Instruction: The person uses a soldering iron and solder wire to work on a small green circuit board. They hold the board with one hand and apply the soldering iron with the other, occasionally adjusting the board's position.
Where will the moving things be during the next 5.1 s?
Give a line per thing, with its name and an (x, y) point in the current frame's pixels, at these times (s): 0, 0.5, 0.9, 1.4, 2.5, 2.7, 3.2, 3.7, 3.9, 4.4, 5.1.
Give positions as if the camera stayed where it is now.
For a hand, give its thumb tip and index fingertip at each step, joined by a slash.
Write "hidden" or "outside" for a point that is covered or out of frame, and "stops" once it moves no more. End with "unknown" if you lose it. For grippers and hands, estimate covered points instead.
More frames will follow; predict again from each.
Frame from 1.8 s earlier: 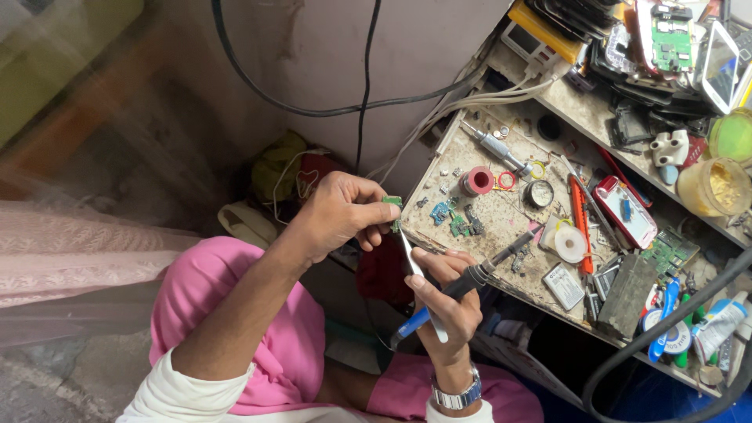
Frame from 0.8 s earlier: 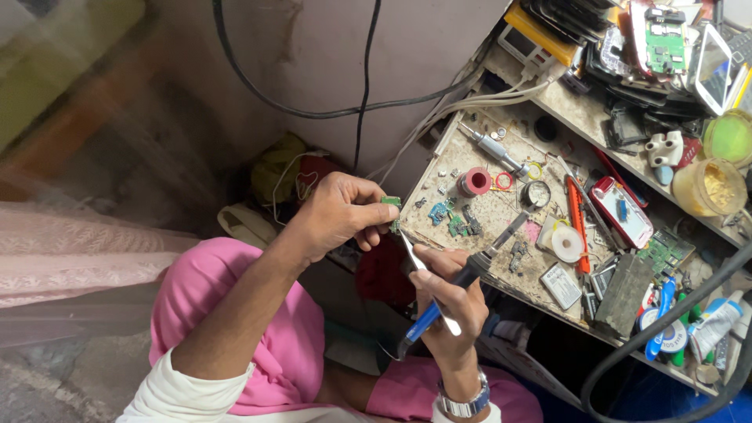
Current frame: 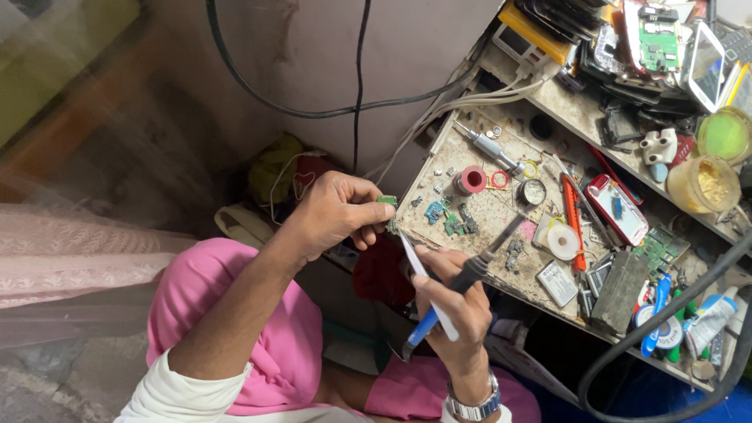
small green circuit board: (388, 210) (400, 209) (405, 213) (402, 212) (407, 212) (407, 211) (408, 212) (409, 212) (406, 211) (398, 206) (392, 197)
blue-handled soldering iron: (461, 283) (653, 313) (643, 279) (518, 187) (551, 318) (548, 314) (543, 313) (544, 311) (547, 314) (492, 304) (467, 274)
metal tweezers: (427, 284) (607, 296) (583, 270) (574, 269) stops
left hand: (392, 207)/(386, 222) (403, 209)/(398, 219) (405, 212)/(403, 222) (404, 211)/(400, 221) (408, 212)/(407, 219) (409, 212)/(407, 218) (408, 213)/(407, 219) (409, 212)/(409, 219) (407, 211)/(406, 218) (402, 206)/(397, 218) (396, 196)/(388, 209)
right hand: (414, 282)/(426, 273) (604, 288)/(644, 287) (583, 275)/(614, 278) (473, 193)/(501, 182) (542, 295)/(566, 291) (535, 294)/(564, 286) (529, 291)/(555, 283) (530, 289)/(554, 279) (534, 292)/(560, 282) (485, 293)/(493, 278) (458, 264)/(464, 251)

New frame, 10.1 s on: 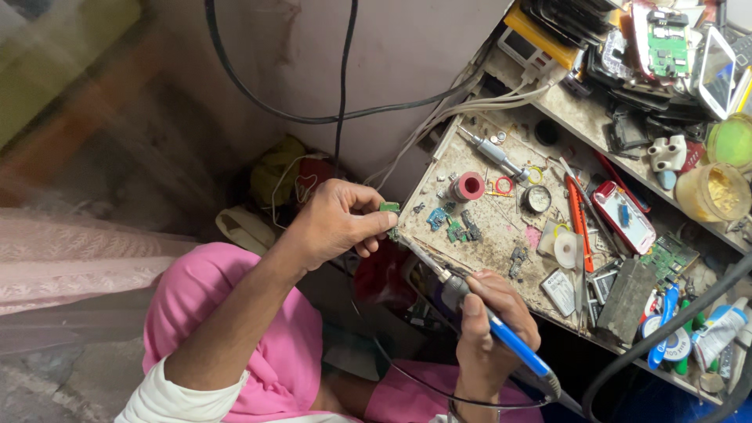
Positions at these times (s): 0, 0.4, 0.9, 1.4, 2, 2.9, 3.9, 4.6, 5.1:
small green circuit board: (390, 216) (389, 214) (392, 217) (390, 220) (391, 220) (398, 225) (416, 229) (407, 239) (404, 242)
blue-handled soldering iron: (476, 307) (468, 303) (470, 307) (473, 309) (490, 313) (522, 341) (576, 341) (709, 376) (650, 333)
metal tweezers: (579, 278) (579, 278) (579, 278) (579, 278) (579, 278) (579, 278) (579, 278) (579, 278) (583, 305)
left hand: (394, 216)/(387, 231) (394, 214)/(387, 228) (396, 217)/(390, 230) (395, 219)/(388, 233) (397, 219)/(390, 233) (399, 226)/(392, 239) (417, 229)/(405, 245) (406, 240)/(400, 251) (407, 245)/(398, 255)
right hand: (468, 292)/(471, 278) (462, 289)/(467, 276) (459, 291)/(464, 277) (462, 294)/(467, 280) (486, 302)/(486, 287) (520, 324)/(515, 306) (567, 317)/(587, 310) (669, 357)/(684, 333) (606, 317)/(637, 317)

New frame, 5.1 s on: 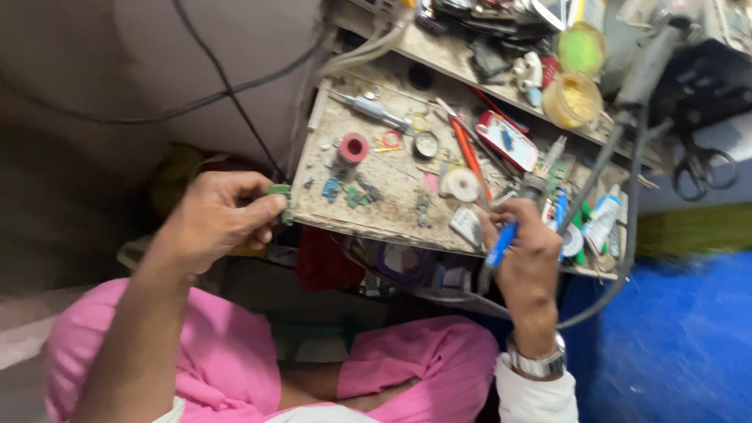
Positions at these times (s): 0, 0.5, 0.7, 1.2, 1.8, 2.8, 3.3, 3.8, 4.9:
small green circuit board: (281, 199) (271, 190) (262, 182) (263, 175) (259, 174) (266, 176) (274, 183) (282, 179) (290, 175)
blue-handled soldering iron: (517, 217) (424, 229) (371, 224) (361, 217) (362, 212) (377, 222) (534, 169) (490, 225) (435, 229)
metal tweezers: (484, 217) (404, 218) (355, 223) (346, 219) (347, 220) (362, 219) (491, 195) (481, 183) (481, 183)
left hand: (283, 200)/(280, 213) (272, 189)/(268, 205) (263, 182)/(259, 197) (263, 174)/(261, 190) (261, 172)/(257, 189) (268, 177)/(264, 191) (274, 181)/(271, 199) (282, 177)/(277, 194) (290, 175)/(288, 188)
right hand: (483, 216)/(505, 208) (385, 217)/(408, 216) (331, 221)/(354, 217) (318, 219)/(342, 215) (318, 216)/(341, 212) (340, 214)/(362, 213) (484, 181)/(528, 143) (486, 205)/(502, 169) (427, 212)/(439, 198)

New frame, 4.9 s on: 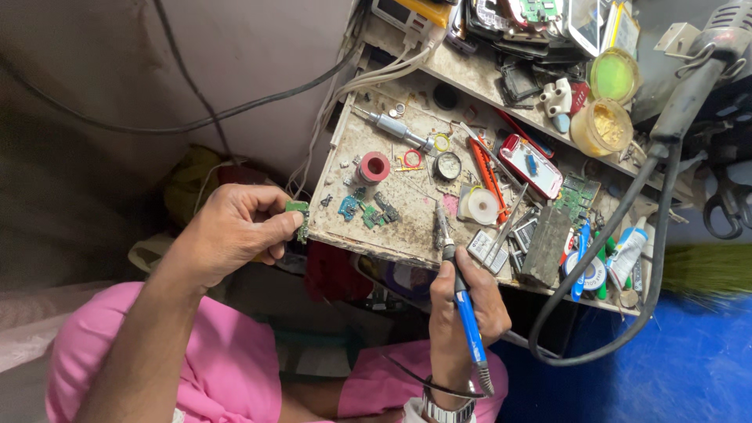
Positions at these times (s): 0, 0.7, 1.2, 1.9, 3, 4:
small green circuit board: (300, 216) (298, 215) (293, 217) (275, 212) (278, 208) (281, 210)
blue-handled soldering iron: (458, 286) (462, 284) (490, 297) (388, 270) stops
left hand: (300, 216)/(297, 230) (299, 215)/(296, 230) (294, 218)/(290, 232) (276, 210)/(269, 227) (277, 210)/(274, 223) (282, 211)/(274, 227)
right hand: (449, 265)/(464, 250) (453, 265)/(469, 250) (485, 277)/(482, 259) (373, 265)/(381, 246) (367, 255)/(372, 237) (374, 261)/(377, 242)

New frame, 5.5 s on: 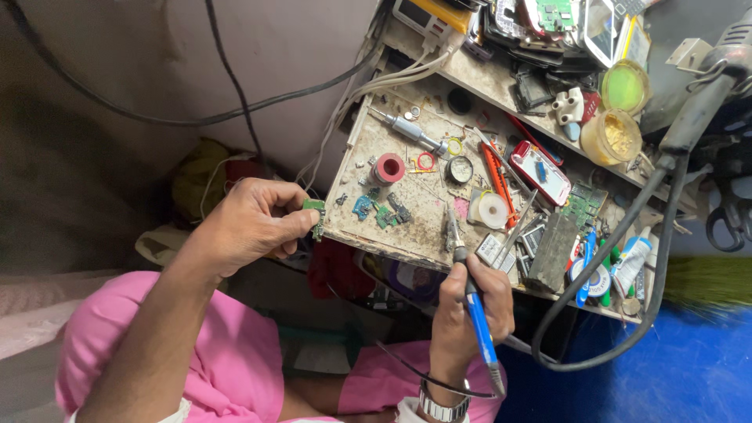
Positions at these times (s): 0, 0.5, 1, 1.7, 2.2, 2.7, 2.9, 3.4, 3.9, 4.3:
blue-handled soldering iron: (469, 288) (405, 291) (392, 285) (395, 283) (397, 283) (393, 289) (391, 289) (393, 294) (389, 293) (399, 295)
left hand: (318, 213)/(312, 229) (312, 211)/(304, 224) (306, 210)/(299, 225) (309, 209)/(302, 223) (309, 211)/(301, 225) stops
right hand: (461, 268)/(473, 262) (393, 278)/(393, 266) (377, 270)/(380, 256) (379, 270)/(383, 255) (384, 272)/(389, 257) (380, 281)/(387, 265) (377, 282)/(384, 266) (378, 284)/(384, 268) (372, 284)/(380, 267) (384, 285)/(390, 269)

